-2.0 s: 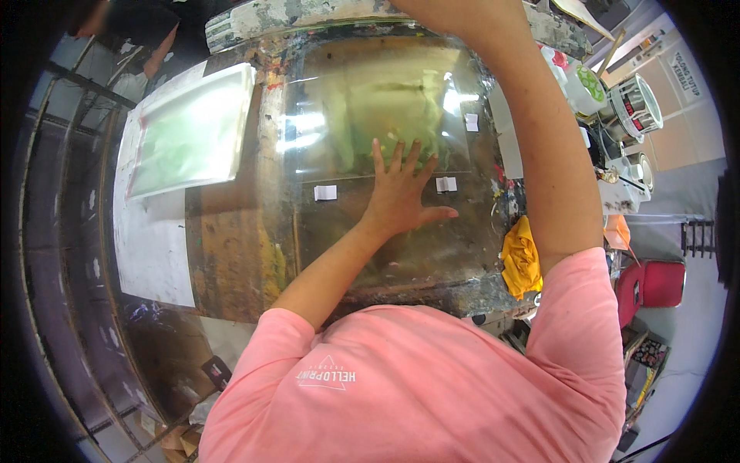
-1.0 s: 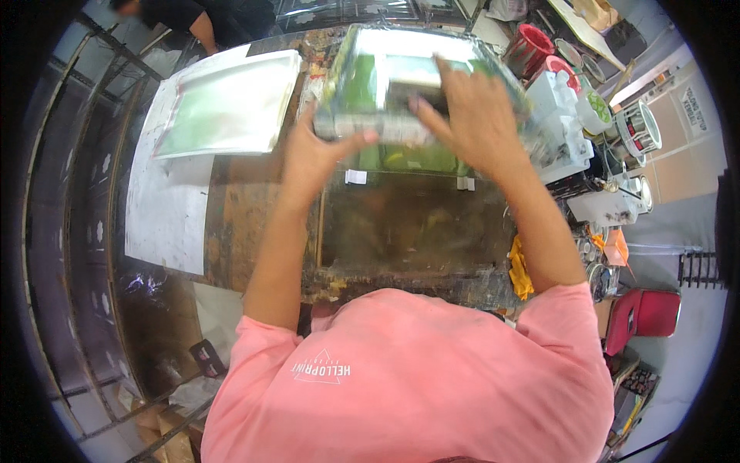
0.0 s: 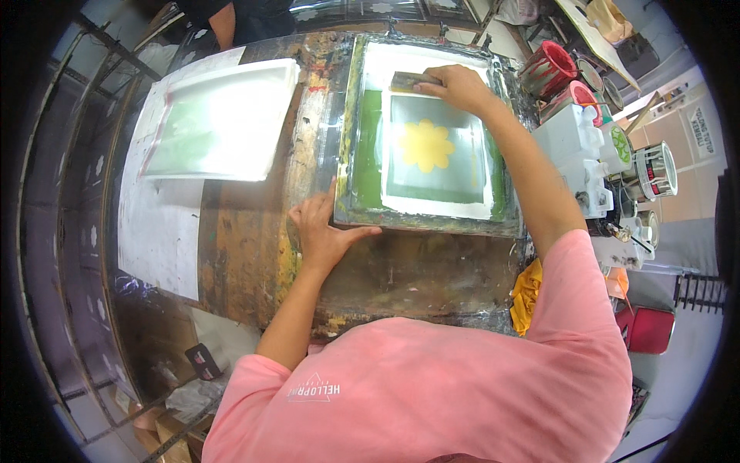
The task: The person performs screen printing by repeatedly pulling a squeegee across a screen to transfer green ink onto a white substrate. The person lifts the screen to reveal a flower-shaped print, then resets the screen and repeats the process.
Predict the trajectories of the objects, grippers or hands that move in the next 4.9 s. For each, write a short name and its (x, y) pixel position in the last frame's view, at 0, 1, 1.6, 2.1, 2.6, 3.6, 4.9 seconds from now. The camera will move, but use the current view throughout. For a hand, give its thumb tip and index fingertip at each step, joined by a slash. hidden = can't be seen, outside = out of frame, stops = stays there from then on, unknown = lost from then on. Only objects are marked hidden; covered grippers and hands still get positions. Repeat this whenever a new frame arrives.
screen printing frame: (428, 137) (458, 117) (468, 57) (450, 50) (432, 51) (454, 62) (434, 118)
wooden squeegee: (419, 83) (446, 117) (457, 57) (464, 6) (453, 8) hidden (446, 109)
clear plastic sheet: (426, 211) (426, 211) (429, 151) (299, 107) (240, 62) hidden hidden
clear plastic sheet: hidden hidden hidden hidden (221, 129) (392, 143) (419, 192)
left hand: (379, 233)/(336, 178) (374, 169)/(316, 126) (392, 190)/(351, 153) (223, 144)/(202, 123) (234, 153)/(212, 135) (436, 204)/(415, 165) (384, 166)/(344, 121)
right hand: (416, 89)/(427, 81) (449, 123)/(472, 110) (470, 8)/(502, 30) (467, 20)/(492, 14) (474, 22)/(498, 18) (461, 13)/(492, 28) (445, 115)/(473, 103)

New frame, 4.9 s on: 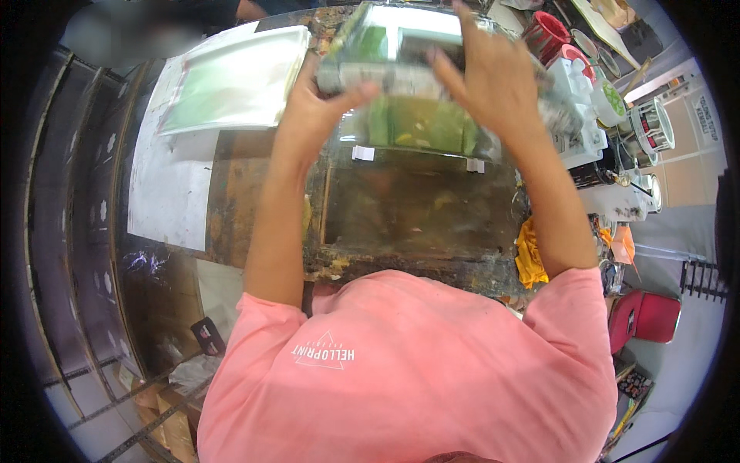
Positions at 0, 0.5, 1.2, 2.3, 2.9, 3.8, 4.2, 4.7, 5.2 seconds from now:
screen printing frame: (425, 58) (428, 95) (428, 87) (442, 10) outside outside outside (447, 9) (442, 15)
wooden squeegee: (435, 50) (418, 153) (419, 54) hidden hidden outside outside hidden hidden
clear plastic sheet: (416, 125) (416, 125) (416, 125) (416, 125) (355, 61) (167, 39) (167, 39) (167, 39) hidden
clear plastic sheet: hidden hidden hidden hidden hidden (234, 89) (278, 58) (419, 98) (421, 110)
left hand: (382, 95)/(347, 69) (382, 180)/(343, 139) (382, 178)/(341, 129) (390, 172)/(347, 132) (271, 90)/(252, 72) (247, 111)/(242, 105) (298, 81)/(293, 88) (469, 192)/(459, 132) (471, 201)/(462, 149)
right hand: (433, 52)/(460, 46) (420, 161)/(431, 149) (419, 59)/(431, 53) outside outside outside outside outside outside

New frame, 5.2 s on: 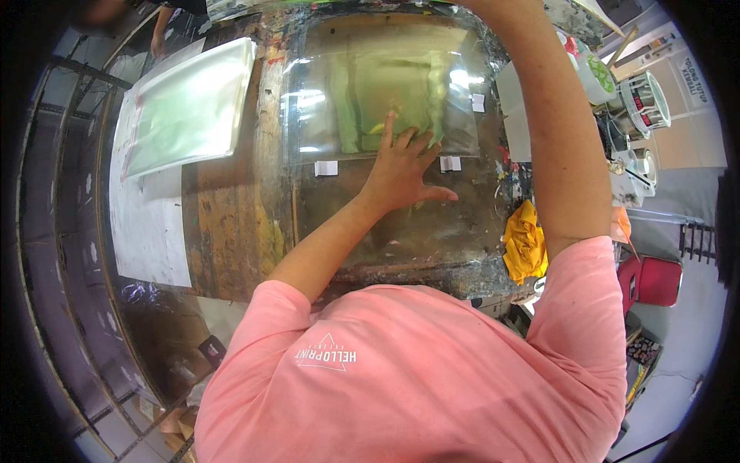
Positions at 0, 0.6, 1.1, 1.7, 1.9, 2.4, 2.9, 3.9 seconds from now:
screen printing frame: (387, 3) outside (391, 86) (393, 87) (393, 85) (387, 84) (375, 19) outside
wooden squeegee: hidden hidden (382, 151) (375, 47) (377, 35) (387, 131) (381, 85) outside
clear plastic sheet: (387, 106) (388, 103) (388, 103) (388, 103) (388, 103) (388, 103) (388, 103) (244, 73)
left hand: (451, 200)/(436, 144) (390, 137)/(363, 100) (348, 181)/(305, 142) (350, 190)/(304, 144) (352, 188)/(301, 140) (347, 173)/(299, 135) (333, 140)/(282, 104) (182, 116)/(163, 106)
right hand: outside outside (390, 161)/(403, 145) (375, 54)/(388, 44) (377, 42)/(387, 31) (391, 137)/(409, 119) outside outside

